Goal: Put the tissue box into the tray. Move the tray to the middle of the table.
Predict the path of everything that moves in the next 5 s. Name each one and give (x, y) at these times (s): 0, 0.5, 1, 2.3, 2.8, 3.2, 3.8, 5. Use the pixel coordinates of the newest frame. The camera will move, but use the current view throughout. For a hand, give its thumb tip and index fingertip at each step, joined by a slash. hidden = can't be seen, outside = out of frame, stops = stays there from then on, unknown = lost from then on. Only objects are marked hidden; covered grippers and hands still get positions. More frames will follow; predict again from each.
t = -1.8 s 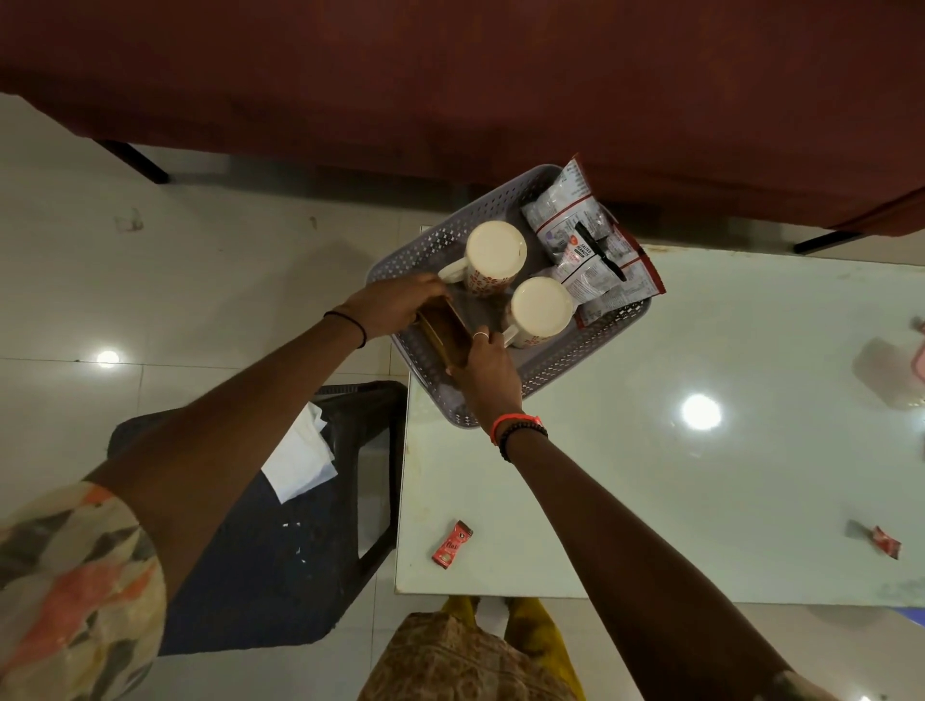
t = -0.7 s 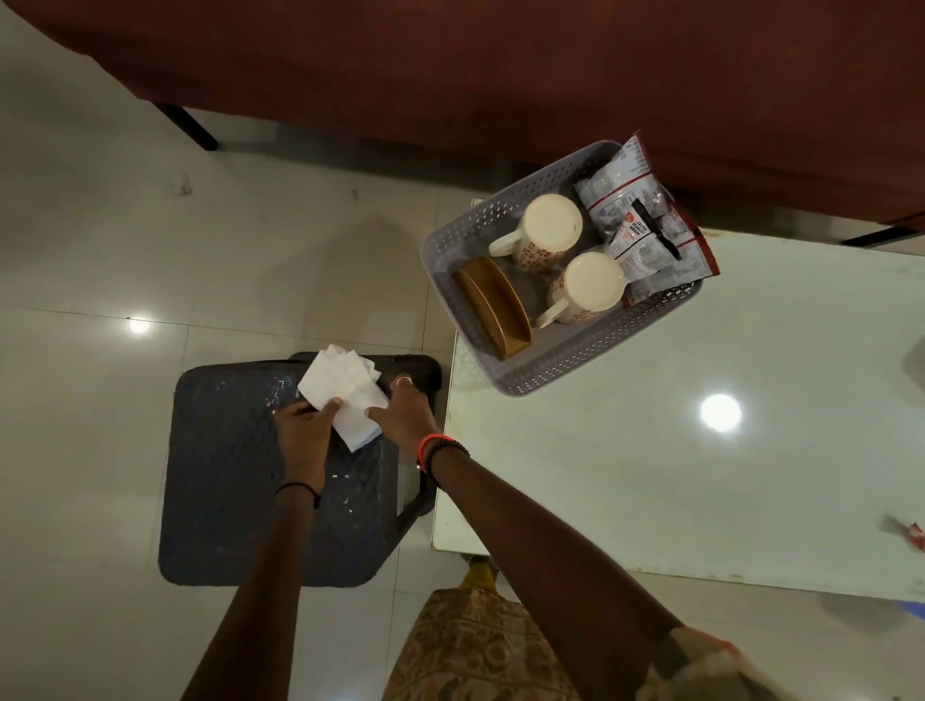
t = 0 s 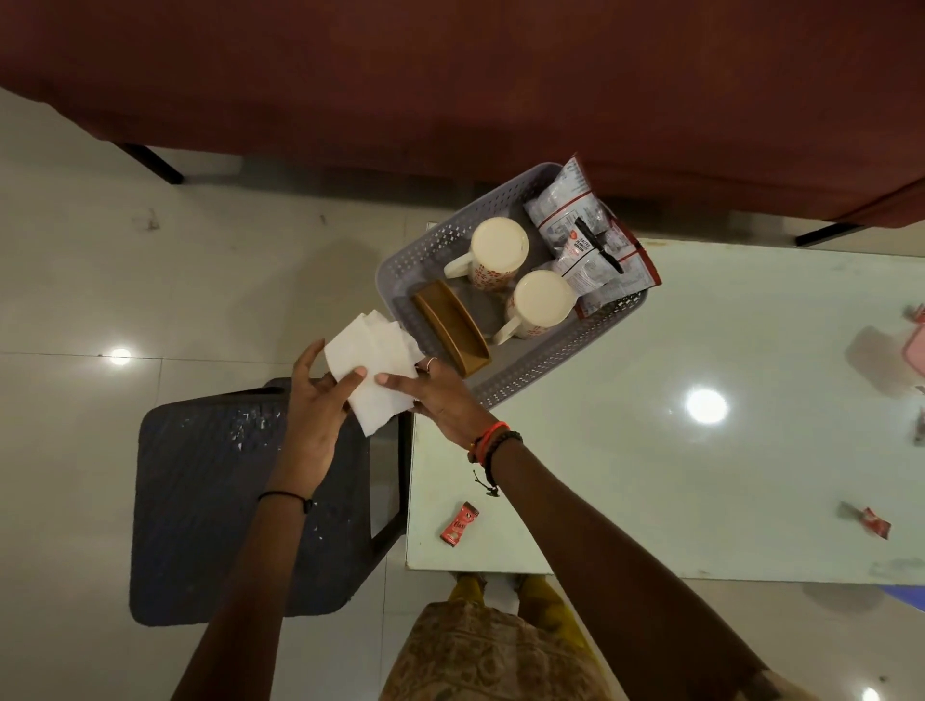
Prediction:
stack of white tissues: (373, 367) (446, 325) (453, 316) (725, 388) stops
grey plastic basket tray: (510, 286) (510, 286) (510, 286) (512, 283) (516, 305) (539, 375) (614, 497) (801, 466)
left hand: (361, 371)/(325, 343) (416, 310)/(416, 294) (427, 296)/(437, 291) (432, 348)/(427, 340) (422, 363)/(423, 350) (435, 416)/(445, 415) (502, 540)/(511, 543) (760, 472)/(737, 450)
right hand: (377, 377)/(384, 357) (476, 333)/(477, 319) (475, 345)/(477, 336) (618, 208)/(623, 229) (629, 249)/(640, 253) (663, 317)/(682, 340) (806, 457)/(783, 484) outside

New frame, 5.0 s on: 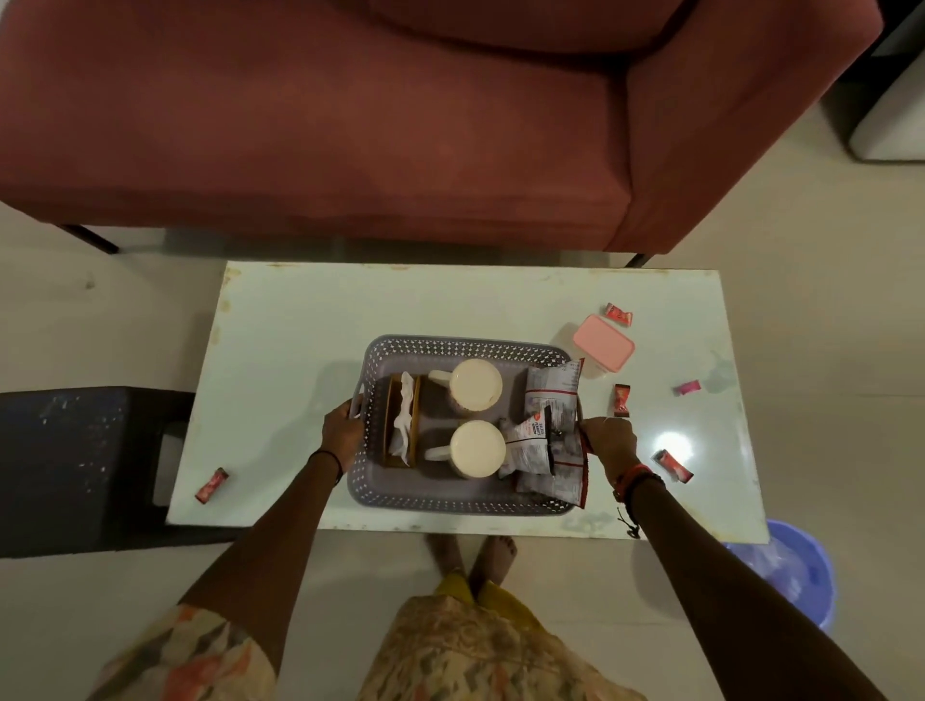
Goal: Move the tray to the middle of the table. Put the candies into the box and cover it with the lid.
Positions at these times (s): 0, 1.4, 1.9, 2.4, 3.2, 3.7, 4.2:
grey plastic basket tray: (465, 423) (462, 374) stops
pink plastic lid: (603, 341) (603, 341) (603, 341) (607, 346) (613, 359) (617, 359) (665, 348)
clear plastic box: (600, 348) (600, 348) (600, 348) (607, 350) (614, 363) (618, 363) (611, 359)
left hand: (372, 412)/(373, 401) (383, 366)/(366, 355) (516, 377)/(515, 355) (594, 365)/(600, 314) (613, 379)/(597, 341) (619, 381)/(594, 330) (617, 426)/(607, 389)
right hand: (589, 423)/(576, 433) (588, 375)/(576, 377) (642, 405)/(635, 398) (617, 354)/(640, 349) (622, 358)/(637, 336) (643, 353)/(646, 338) (686, 345)/(692, 342)

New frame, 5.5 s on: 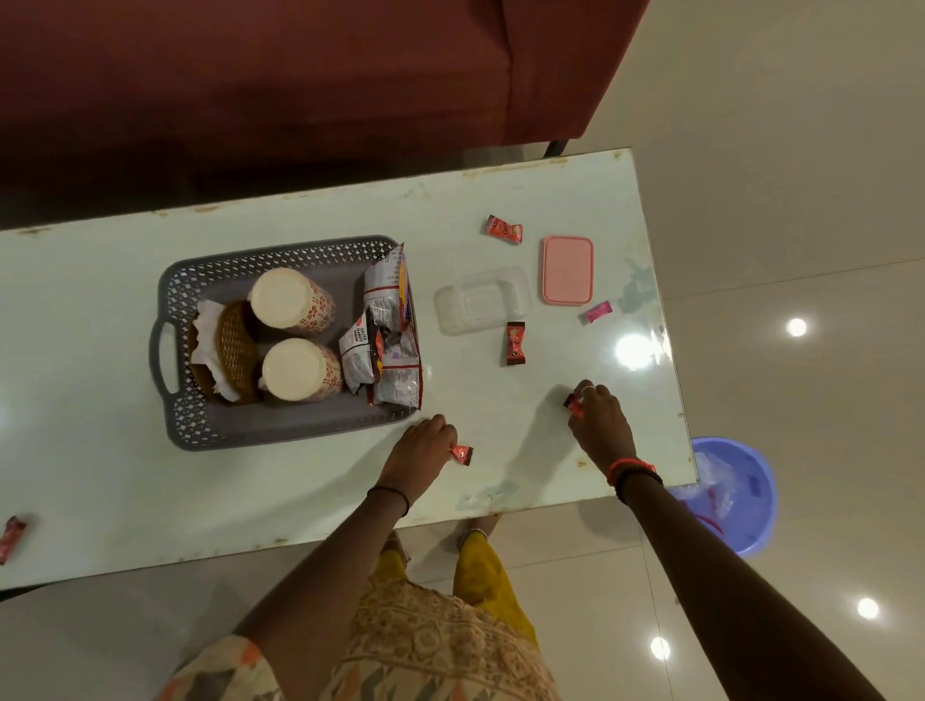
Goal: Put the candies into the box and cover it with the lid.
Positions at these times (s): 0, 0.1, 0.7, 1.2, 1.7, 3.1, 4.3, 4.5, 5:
red wrapped candy: (460, 454) (459, 453) (490, 428) (505, 299) (487, 285) (487, 285) hidden hidden hidden
red wrapped candy: (575, 405) (576, 384) (493, 307) (493, 307) (493, 307) (493, 307) hidden hidden hidden
red wrapped candy: (515, 343) (515, 343) (515, 343) (512, 338) (547, 312) (491, 301) hidden hidden hidden
left hand: (451, 449)/(452, 438) (453, 449)/(453, 438) (486, 430)/(481, 421) (495, 302)/(488, 295) (484, 269)/(472, 257) (500, 230)/(490, 222) (267, 334)/(262, 313) (98, 407)/(99, 384) outside
right hand: (583, 409)/(579, 395) (575, 391)/(571, 382) (541, 298)/(530, 286) (514, 348)/(532, 343) (554, 327)/(563, 324) (607, 316)/(609, 317) (429, 285)/(404, 267) (289, 326)/(269, 311) (93, 476)/(76, 467)

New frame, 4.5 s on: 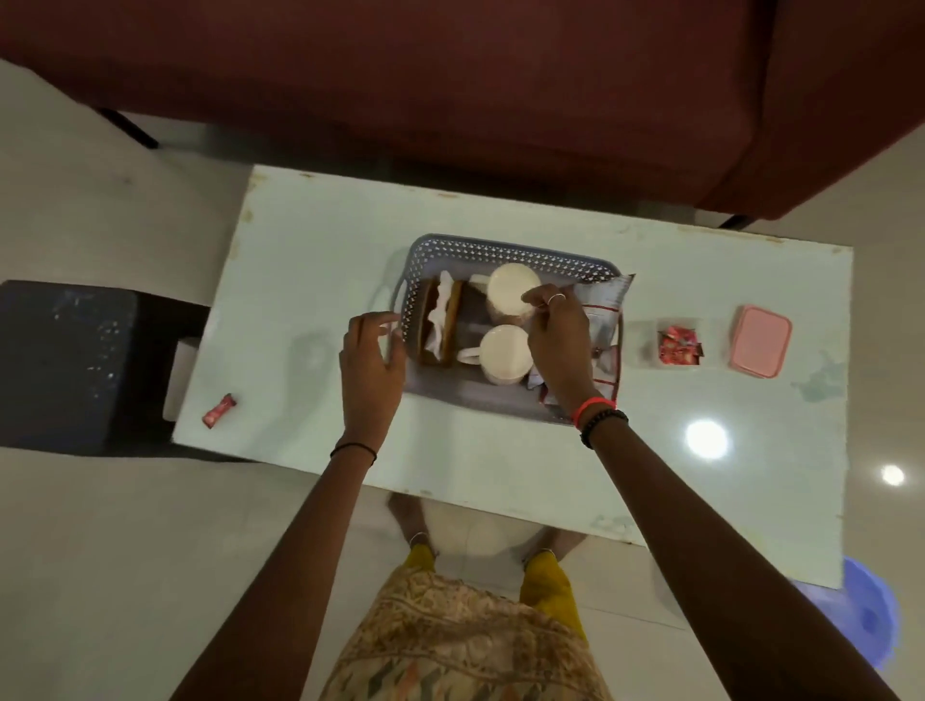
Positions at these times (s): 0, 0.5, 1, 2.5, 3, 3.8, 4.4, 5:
pink plastic lid: (760, 341) (760, 341) (760, 341) (760, 341) (758, 335) (706, 359) stops
clear plastic box: (678, 344) (678, 344) (678, 344) (678, 344) (677, 343) (656, 356) (693, 368) (694, 370)
red wrapped candy: (218, 411) (218, 411) (226, 400) (689, 330) hidden hidden hidden hidden
left hand: (393, 334)/(398, 316) (203, 419)/(205, 389) (231, 407)/(223, 397) (682, 344)/(680, 316) (650, 342)/(645, 325) (654, 346)/(654, 339) (682, 367)/(688, 318) (678, 375)/(693, 333)
right hand: (547, 316)/(529, 299) (329, 383)/(313, 372) (321, 388)/(316, 380) (786, 362)/(775, 345) (733, 349)/(790, 347) (707, 387)/(704, 361) (741, 368)/(740, 350) (728, 358)/(725, 357)

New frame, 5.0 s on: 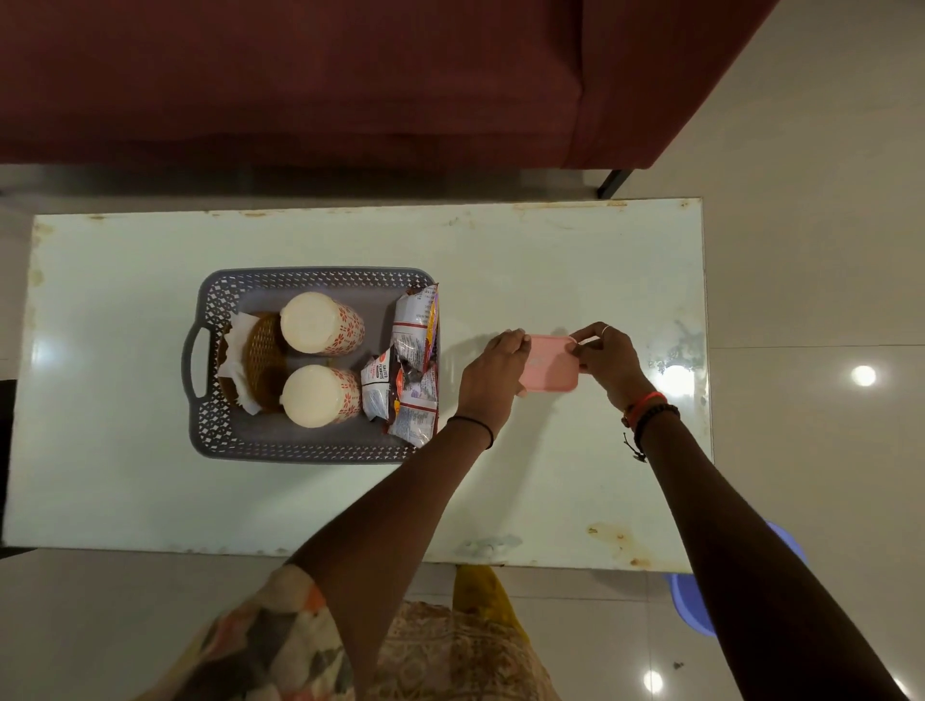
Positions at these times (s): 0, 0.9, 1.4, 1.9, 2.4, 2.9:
pink plastic lid: (548, 363) (543, 375) (543, 375) (541, 375) (515, 376) (469, 366)
clear plastic box: (543, 369) (540, 381) (540, 380) (539, 380) (514, 381) (471, 371)
left hand: (516, 383)/(526, 332) (520, 384)/(511, 381) (539, 408)/(526, 417) (534, 410)/(529, 423) (515, 460)/(524, 477) (464, 516)/(463, 533)
right hand: (571, 352)/(571, 350) (571, 401)/(580, 400) (563, 338)/(550, 330) (561, 340)/(554, 339) (545, 391)/(542, 362) (485, 377)/(506, 354)

